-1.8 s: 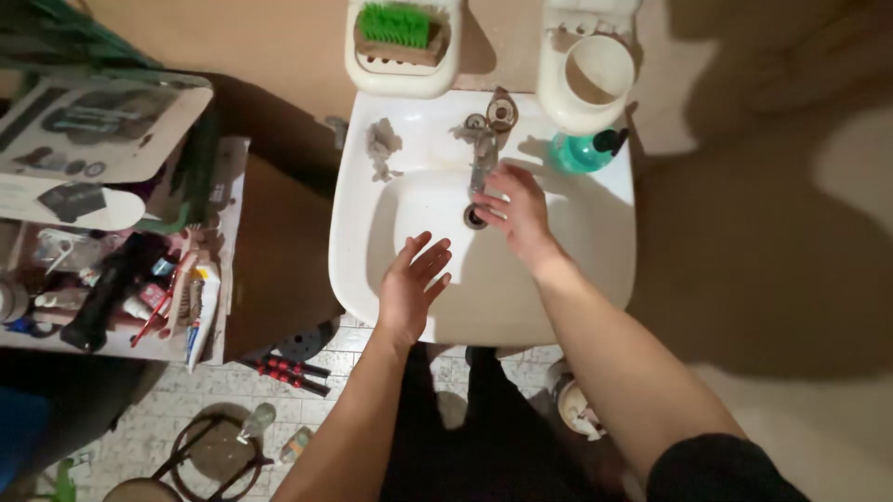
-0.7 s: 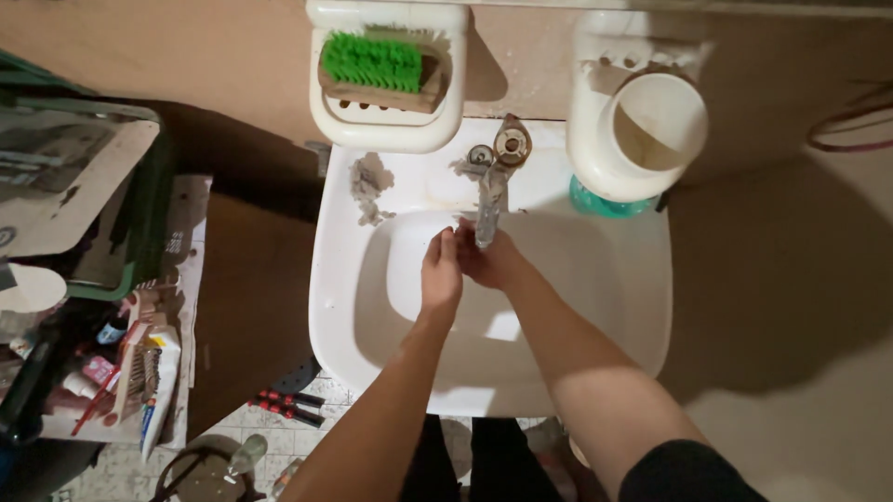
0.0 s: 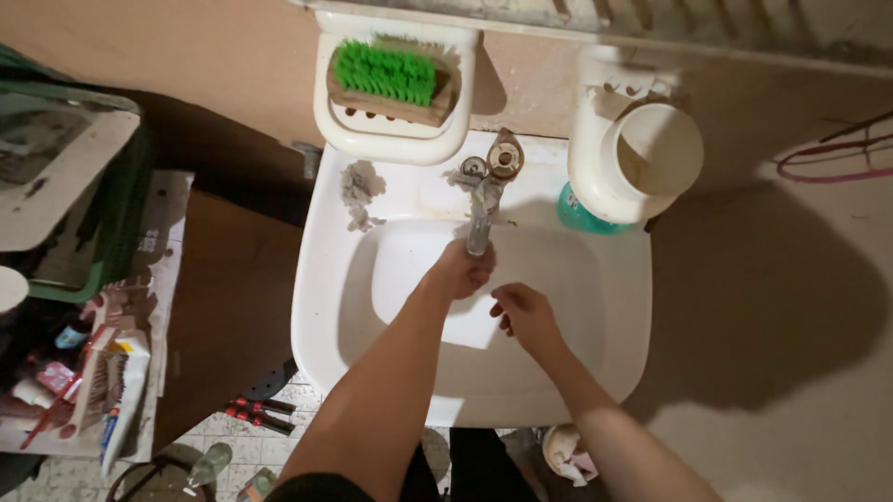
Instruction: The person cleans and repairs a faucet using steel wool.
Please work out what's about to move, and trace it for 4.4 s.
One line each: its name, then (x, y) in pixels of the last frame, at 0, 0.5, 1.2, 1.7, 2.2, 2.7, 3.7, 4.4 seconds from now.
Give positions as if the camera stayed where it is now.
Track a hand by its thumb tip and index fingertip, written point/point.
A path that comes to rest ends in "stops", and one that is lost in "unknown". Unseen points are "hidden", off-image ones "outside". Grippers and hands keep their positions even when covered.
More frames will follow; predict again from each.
grey steel wool wad: (359, 194) (359, 194) (359, 194) (359, 194) (359, 194) (359, 194) (377, 193) (469, 296)
left hand: (489, 249)/(485, 250) (487, 279)/(493, 275) (440, 244)/(427, 231) (450, 228)/(465, 239) (468, 222)/(489, 240) (465, 215)/(486, 237) (403, 223)/(393, 201) (475, 311)/(481, 264)
right hand: (501, 295)/(493, 299) (468, 255)/(454, 257) (464, 218)/(458, 228) (461, 230)/(455, 244) (481, 254)/(476, 258) (495, 199)/(488, 218) (511, 270)/(546, 232) (483, 275)/(470, 272)

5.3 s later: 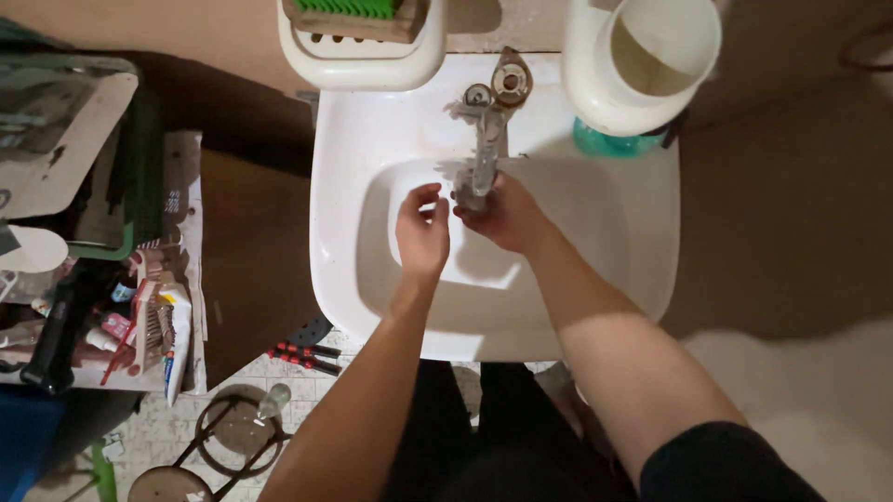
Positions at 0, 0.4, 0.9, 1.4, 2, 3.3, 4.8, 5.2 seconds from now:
grey steel wool wad: (467, 187) (467, 185) (469, 190) (465, 183) (478, 212) (477, 200) (608, 173) (598, 160)
left hand: (438, 196)/(435, 187) (469, 209)/(463, 201) (461, 199)/(455, 173) (457, 180)/(463, 190) (475, 215)/(473, 199) (478, 197)/(476, 190) (602, 149)/(624, 141) (597, 137)/(619, 126)
right hand: (476, 173)/(465, 178) (465, 176)/(461, 173) (475, 214)/(468, 196) (480, 195)/(472, 189) (481, 184)/(470, 184) (492, 138)/(494, 157) (678, 115)/(680, 103) (663, 116)/(656, 114)

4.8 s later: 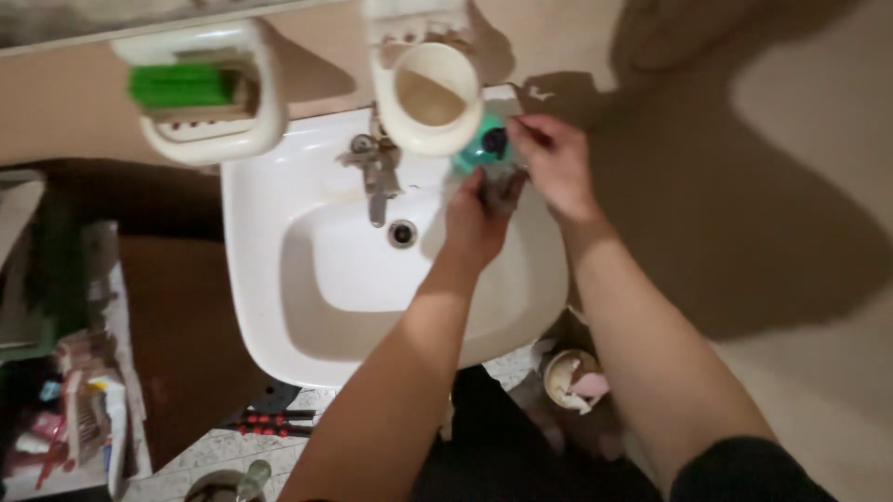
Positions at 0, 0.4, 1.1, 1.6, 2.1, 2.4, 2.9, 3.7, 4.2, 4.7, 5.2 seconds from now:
grey steel wool wad: (500, 188) (491, 179) (491, 184) (485, 185) (465, 203) (434, 256) (395, 275) (359, 278) (354, 253) (357, 255) (362, 252)
left hand: (480, 169)/(497, 158) (472, 160)/(490, 148) (473, 160)/(489, 154) (467, 164)/(485, 159) (445, 190)/(461, 181) (420, 233)/(435, 235) (380, 270)/(385, 253) (350, 278)/(340, 264) (342, 266)/(341, 233) (356, 260)/(351, 227) (350, 242)/(343, 221)
right hand: (519, 129)/(519, 120) (504, 132)/(502, 131) (501, 137)/(501, 139) (493, 136)/(494, 138) (503, 167)/(510, 145) (428, 247)/(433, 228) (387, 249)/(397, 252) (348, 260)/(352, 254) (355, 248)/(360, 233) (363, 238)/(358, 226) (380, 233)/(382, 220)

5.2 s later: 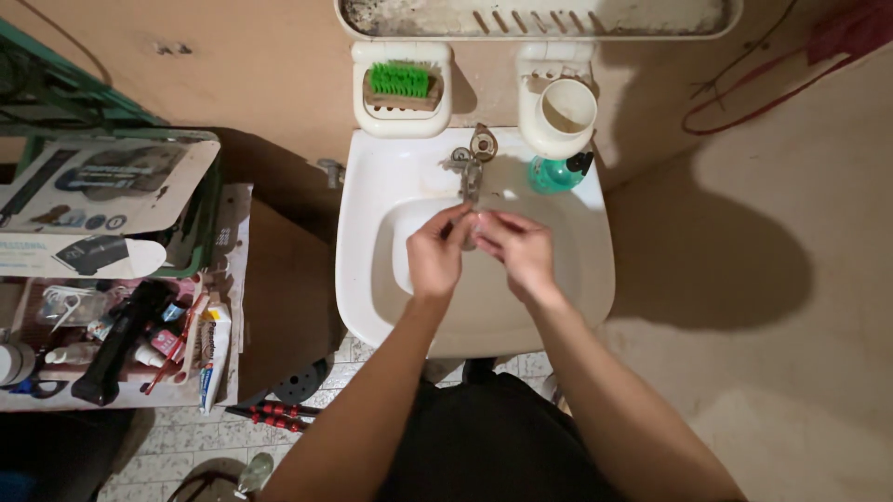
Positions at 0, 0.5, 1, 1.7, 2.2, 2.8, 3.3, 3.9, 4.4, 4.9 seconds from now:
grey steel wool wad: (470, 230) (494, 223) (485, 225) (485, 229) (474, 227) (491, 196) (463, 179) (472, 170) (475, 180) (463, 172)
left hand: (469, 219)/(465, 202) (484, 227)/(482, 209) (486, 236)/(480, 223) (474, 232)/(479, 219) (478, 238)/(474, 216) (473, 211)/(472, 213) (473, 191)/(476, 197) stops
right hand: (487, 218)/(484, 211) (504, 211)/(503, 210) (495, 211)/(493, 214) (488, 217)/(491, 215) (483, 217)/(474, 212) (495, 207)/(499, 188) (483, 175)/(473, 165) (484, 165)/(478, 156) (484, 185)/(485, 181) (481, 167)/(468, 159)

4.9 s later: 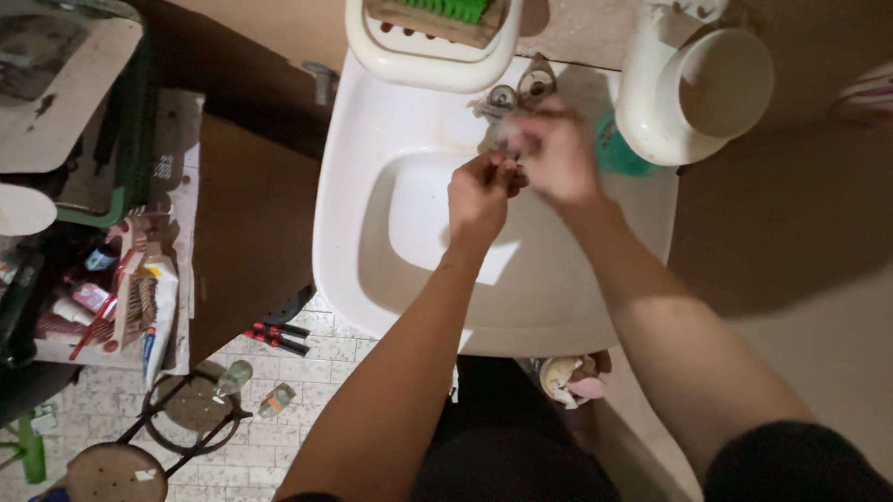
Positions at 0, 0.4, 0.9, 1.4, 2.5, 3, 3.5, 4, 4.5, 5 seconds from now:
grey steel wool wad: (504, 134) (509, 126) (495, 133) (516, 131) (519, 130) (532, 164) (506, 170) (496, 178) (485, 216) (516, 156)
left hand: (511, 163)/(518, 166) (505, 167)/(509, 163) (506, 164)/(514, 161) (507, 164)/(516, 166) (508, 164)/(514, 169) (481, 179)/(482, 179) (477, 192)/(478, 189) (472, 194)/(475, 189) (466, 196)/(467, 191) (442, 207)/(446, 202)
right hand: (530, 130)/(515, 117) (520, 135)/(508, 121) (520, 132)/(504, 123) (526, 123)/(518, 118) (538, 137)/(519, 115) (537, 152)/(538, 144) (517, 178)/(507, 165) (522, 190)/(504, 169) (487, 231)/(480, 227) (515, 156)/(515, 148)

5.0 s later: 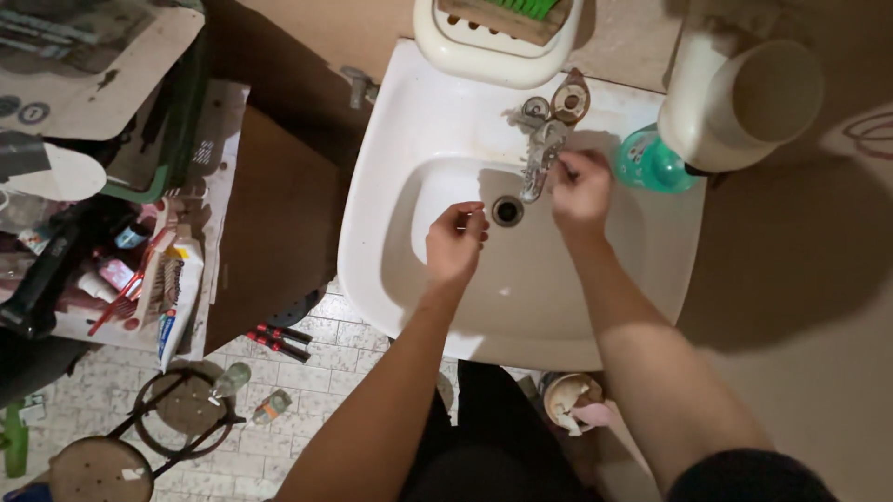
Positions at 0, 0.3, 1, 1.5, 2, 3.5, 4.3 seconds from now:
grey steel wool wad: (554, 167) (553, 167) (539, 179) (530, 185) (534, 178) (499, 175) (540, 177)
left hand: (477, 211)/(481, 206) (491, 209)/(494, 208) (510, 213)/(514, 207) (513, 204)/(516, 201) (517, 201)/(519, 197) (499, 186)/(497, 165) (534, 187)/(537, 169)
right hand: (553, 167)/(555, 160) (549, 175)/(551, 175) (544, 185)/(543, 187) (547, 180)/(547, 179) (543, 171)/(544, 172) (560, 239)/(545, 225) (608, 225)/(587, 216)

